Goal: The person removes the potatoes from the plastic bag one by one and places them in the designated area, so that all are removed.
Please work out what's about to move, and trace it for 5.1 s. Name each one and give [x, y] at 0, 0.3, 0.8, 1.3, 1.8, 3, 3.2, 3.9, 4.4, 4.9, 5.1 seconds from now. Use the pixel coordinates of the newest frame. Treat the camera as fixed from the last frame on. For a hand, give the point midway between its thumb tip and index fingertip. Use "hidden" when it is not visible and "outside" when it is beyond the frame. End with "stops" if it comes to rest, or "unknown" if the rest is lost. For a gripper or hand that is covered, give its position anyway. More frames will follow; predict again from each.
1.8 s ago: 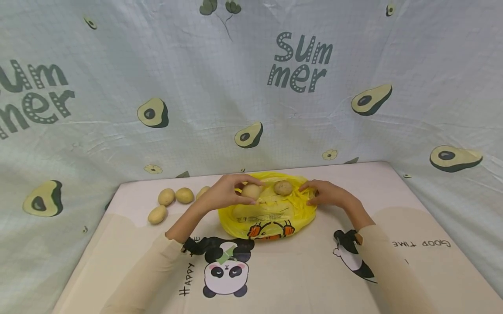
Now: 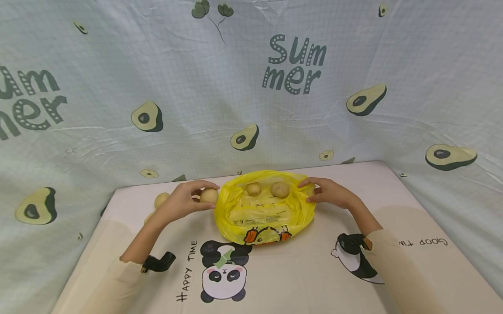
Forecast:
yellow potato: [209, 196] [203, 198] [196, 200] [192, 201] [188, 204] [179, 210] [177, 212] stops
left hand: [214, 198] [208, 200] [200, 201] [197, 202] [193, 205] [183, 211] [182, 212] [182, 216] stops

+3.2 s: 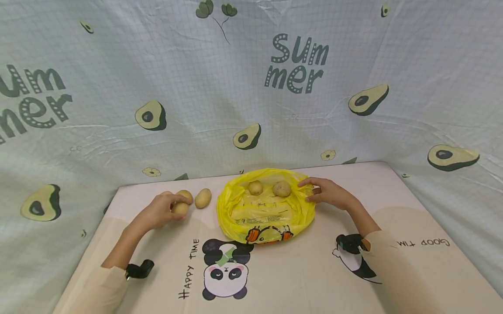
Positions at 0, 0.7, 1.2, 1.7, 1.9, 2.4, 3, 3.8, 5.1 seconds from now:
left hand: [185, 210] [184, 214] [182, 216] [181, 216] [181, 214] [183, 204] [206, 201] [224, 200] [257, 187]

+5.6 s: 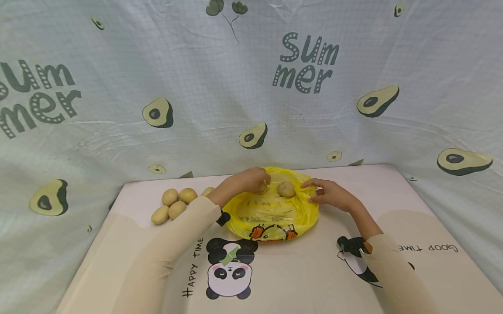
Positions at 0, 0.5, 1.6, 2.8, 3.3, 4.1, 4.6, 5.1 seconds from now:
oval yellow potato: [262, 187] [262, 189] [268, 187] [248, 191] [243, 192] [232, 192] [225, 195] [219, 198]
left hand: [264, 186] [261, 192] [271, 191] [255, 197] [249, 197] [238, 194] [230, 198] [224, 200]

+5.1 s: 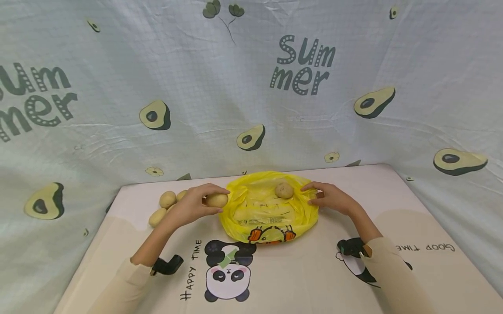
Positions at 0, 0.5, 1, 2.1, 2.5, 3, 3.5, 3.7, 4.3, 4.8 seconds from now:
oval yellow potato: [217, 200] [212, 203] [207, 202] [195, 205] [198, 210] [199, 209] [198, 208] [199, 211] [196, 214] [196, 216]
left hand: [222, 202] [217, 204] [213, 204] [201, 207] [202, 211] [203, 211] [202, 211] [203, 213] [200, 217] [199, 220]

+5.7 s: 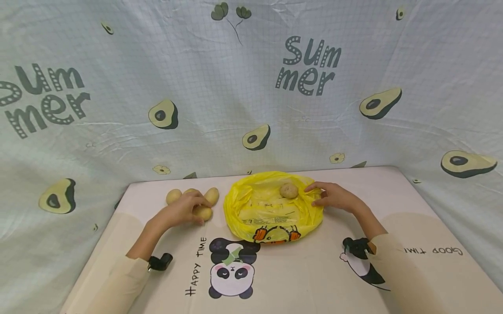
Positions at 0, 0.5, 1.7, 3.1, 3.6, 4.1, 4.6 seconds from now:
left hand: [204, 215] [209, 207] [277, 199] [293, 193] [292, 194] [289, 194] [284, 200]

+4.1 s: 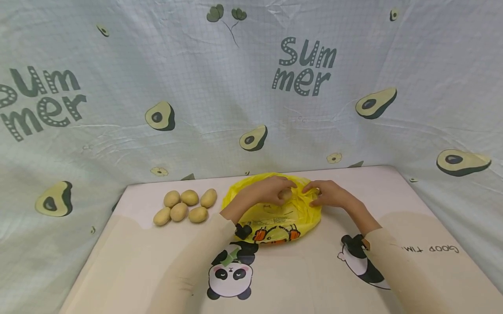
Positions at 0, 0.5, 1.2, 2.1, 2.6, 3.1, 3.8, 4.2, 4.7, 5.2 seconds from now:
round brownish potato: [284, 194] [279, 195] [269, 190] [248, 198] [238, 200] [228, 203] [213, 204] [210, 205] [205, 207] [198, 212]
left hand: [287, 194] [282, 200] [273, 198] [253, 203] [243, 205] [234, 207] [218, 208] [216, 208] [211, 210] [206, 213]

